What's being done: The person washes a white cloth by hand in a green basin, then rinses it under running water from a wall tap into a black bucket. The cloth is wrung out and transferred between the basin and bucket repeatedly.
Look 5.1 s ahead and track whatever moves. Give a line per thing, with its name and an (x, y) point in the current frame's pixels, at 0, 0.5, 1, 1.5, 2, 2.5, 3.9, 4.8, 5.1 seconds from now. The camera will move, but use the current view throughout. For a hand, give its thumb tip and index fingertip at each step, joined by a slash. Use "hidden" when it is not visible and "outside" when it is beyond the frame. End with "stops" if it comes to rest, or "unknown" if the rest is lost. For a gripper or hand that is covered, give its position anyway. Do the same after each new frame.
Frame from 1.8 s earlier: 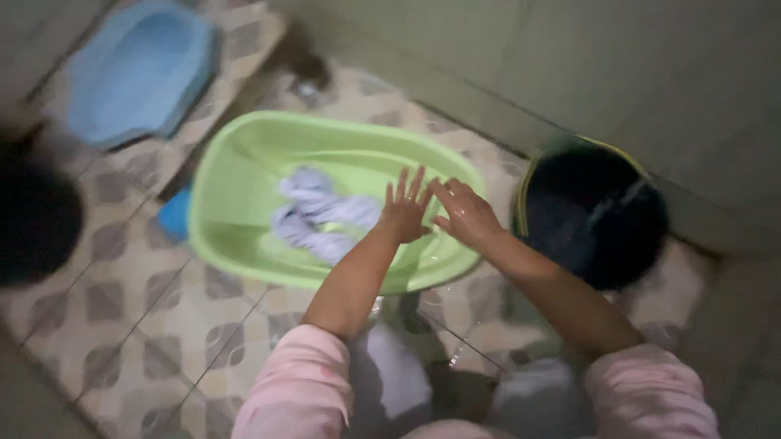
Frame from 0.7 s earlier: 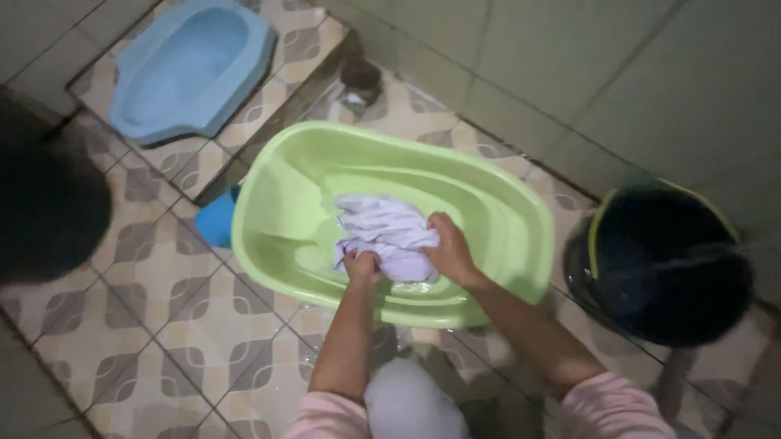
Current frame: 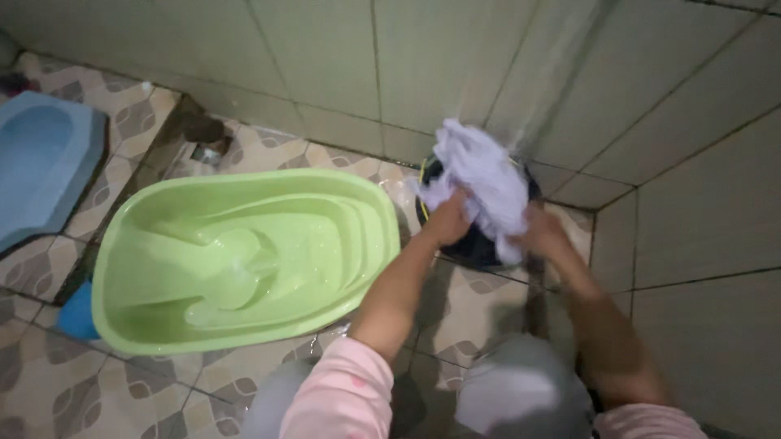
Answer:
green plastic basin: (246, 261) (251, 259) (249, 252) (179, 259) (130, 201) (176, 195) (279, 189) stops
white garment with elastic waistband: (482, 177) (446, 248) (446, 248) (446, 248) (446, 248) (446, 248) (480, 225) (472, 220) (501, 224)
left hand: (469, 215)/(470, 191) (278, 271)/(255, 256) (178, 330)/(139, 360) (95, 289)/(41, 286) (171, 215)/(93, 169) (225, 266)/(154, 242) (451, 230)/(459, 207) (453, 242)/(451, 238) (461, 244)/(464, 238)
right hand: (507, 242)/(523, 213) (364, 279)/(383, 257) (337, 279)/(372, 258) (308, 283)/(315, 271) (244, 280)/(235, 276) (261, 266)/(258, 253) (490, 265)/(497, 242) (481, 268)/(488, 236) (541, 238)/(535, 215)

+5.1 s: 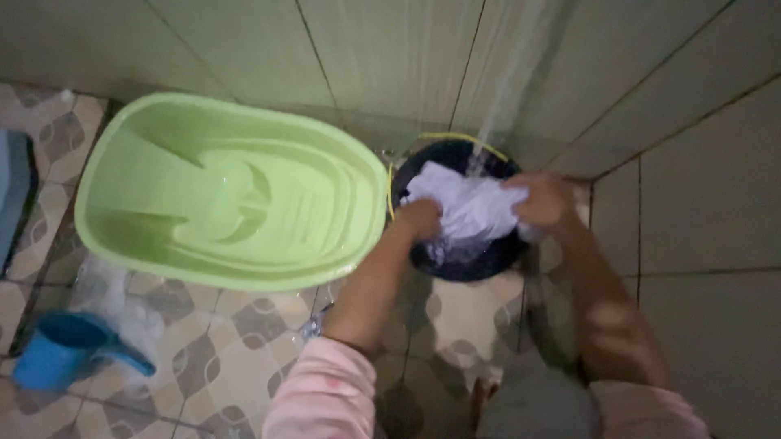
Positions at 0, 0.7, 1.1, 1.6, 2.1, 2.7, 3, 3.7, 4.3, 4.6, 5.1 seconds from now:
white garment with elastic waistband: (464, 205) (449, 202) (453, 196) (469, 229) (449, 213) (456, 192) (461, 214) (455, 222) (459, 210) (463, 220) (480, 211)
left hand: (433, 227)/(435, 220) (445, 251)/(434, 222) (435, 237)/(430, 222) (429, 209)/(417, 189) (453, 247)/(442, 210) (445, 246)/(430, 212) (442, 249)/(425, 209) (442, 225)/(436, 227) (467, 242)/(444, 207) (437, 233)/(415, 215) (446, 225)/(438, 226)
right hand: (510, 212)/(502, 189) (439, 242)/(433, 222) (434, 225)/(433, 209) (504, 223)/(493, 206) (453, 240)/(461, 202) (449, 219)/(449, 205) (472, 222)/(475, 200) (481, 230)/(483, 208) (487, 176)/(483, 179) (504, 197)/(531, 201) (536, 199)/(531, 194)

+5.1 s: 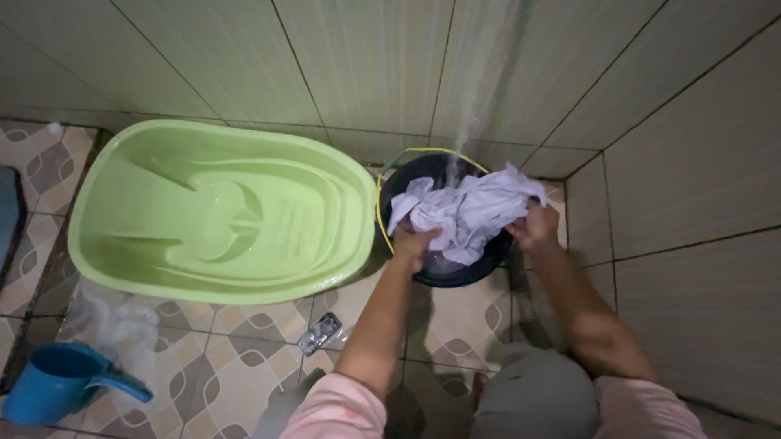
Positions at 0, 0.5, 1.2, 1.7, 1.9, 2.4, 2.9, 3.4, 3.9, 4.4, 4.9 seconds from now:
white garment with elastic waistband: (470, 212) (448, 199) (484, 181) (435, 206) (436, 213) (438, 218) (463, 183) (482, 166) (443, 213) (443, 231) (533, 80)
left hand: (436, 225)/(429, 226) (410, 190)/(393, 168) (429, 157)/(430, 119) (426, 246)/(423, 200) (434, 235)/(424, 194) (438, 233)/(433, 219) (413, 138)/(403, 138) (419, 152)/(408, 140) (437, 228)/(432, 198) (428, 236)/(418, 217) outside
right hand: (524, 193)/(519, 188) (493, 157)/(491, 167) (525, 123)/(524, 143) (450, 230)/(456, 207) (447, 239)/(451, 217) (450, 228)/(453, 229) (516, 113)/(525, 110) (539, 111)/(549, 105) (448, 232)/(456, 226) (485, 231)/(480, 224) outside

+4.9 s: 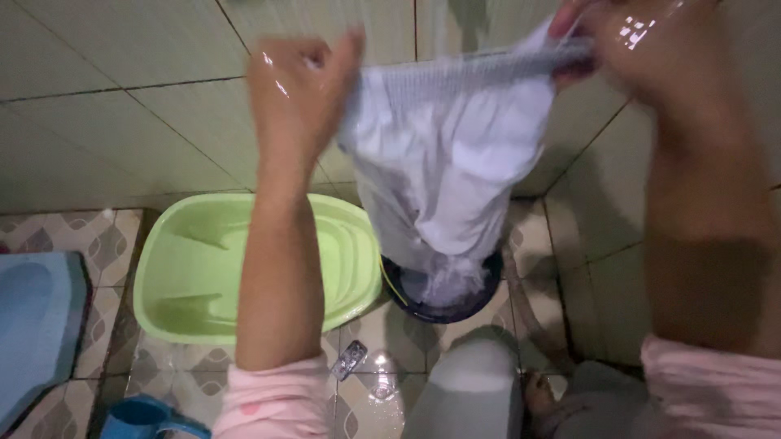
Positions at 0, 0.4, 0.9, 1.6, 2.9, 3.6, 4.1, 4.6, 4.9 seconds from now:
white garment with elastic waistband: (445, 159) (439, 252) (437, 267) (440, 258) (412, 248) (438, 272) (438, 262) (432, 268) (443, 255)
left hand: (355, 43)/(322, 84) (418, 232)/(403, 238) (440, 283)/(436, 278) (412, 261)/(414, 260) (356, 253)/(350, 248) (442, 291)/(409, 255) (430, 285)/(415, 266) (430, 243)/(465, 236) (406, 234)/(435, 208)
right hand: (577, 6)/(555, 29) (486, 219)/(474, 213) (450, 293)/(445, 286) (481, 256)/(475, 257) (472, 234)/(450, 207) (455, 270)/(453, 261) (452, 265)/(451, 262) (441, 278)/(436, 261) (449, 301)/(452, 277)

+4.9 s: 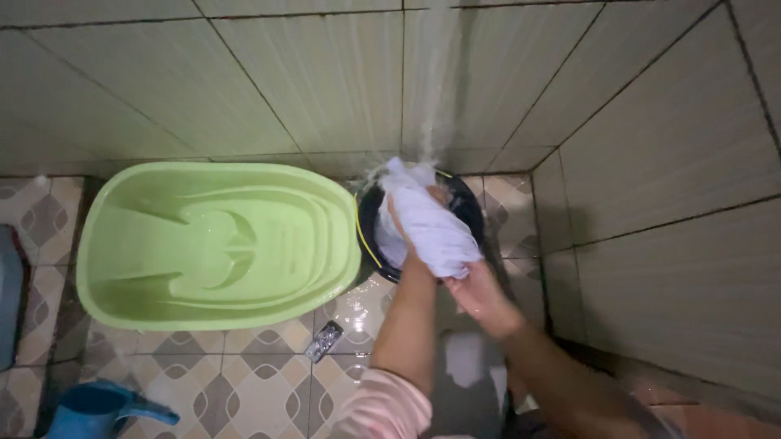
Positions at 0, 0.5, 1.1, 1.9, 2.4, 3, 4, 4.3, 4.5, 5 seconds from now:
white garment with elastic waistband: (430, 223) (412, 237) (466, 263) (544, 272) (514, 265) (267, 268) (270, 258) stops
white cloth garment: hidden hidden (428, 224) (428, 224) (428, 224) (426, 244) (425, 240) (428, 244) (424, 238) (431, 240)
left hand: (389, 200)/(420, 172) (393, 214)/(418, 192) (474, 285)/(479, 275) (514, 219)/(544, 236) (522, 251)/(531, 251) (236, 269)/(253, 258) (408, 233)/(405, 220) (415, 243)/(410, 230) (390, 231)/(390, 208) (419, 266)/(407, 253)
right hand: (437, 271)/(439, 246) (424, 270)/(431, 256) (443, 255)/(449, 246) (497, 213)/(498, 204) (484, 215)/(495, 203) (410, 268)/(406, 261) (443, 229)/(446, 222) (443, 225)/(454, 191) (451, 208)/(455, 198) (430, 258)/(432, 237)

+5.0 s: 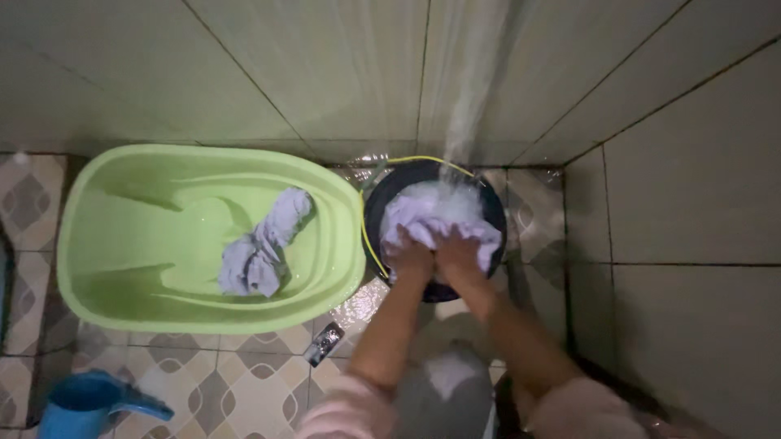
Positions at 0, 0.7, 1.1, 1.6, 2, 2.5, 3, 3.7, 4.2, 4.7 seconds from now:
white cloth garment: (439, 228) (445, 221) (489, 161) (434, 222) (444, 232) (428, 148) (424, 229) (461, 246) (507, 220) (424, 242)
left hand: (425, 253)/(412, 239) (413, 209)/(412, 201) (373, 135)/(378, 126) (428, 267)/(424, 264) (430, 251)/(435, 242) (424, 176)/(422, 171) (402, 222)/(422, 226) (429, 224)/(465, 225) (464, 174)/(494, 158) (489, 263)/(491, 243)
right hand: (437, 246)/(440, 223) (495, 208)/(486, 211) (612, 127)/(582, 114) (445, 254)/(441, 246) (472, 234)/(452, 222) (457, 248)/(466, 194) (437, 241)/(407, 218) (481, 267)/(451, 258) (531, 271)/(572, 195) (471, 222)/(461, 226)

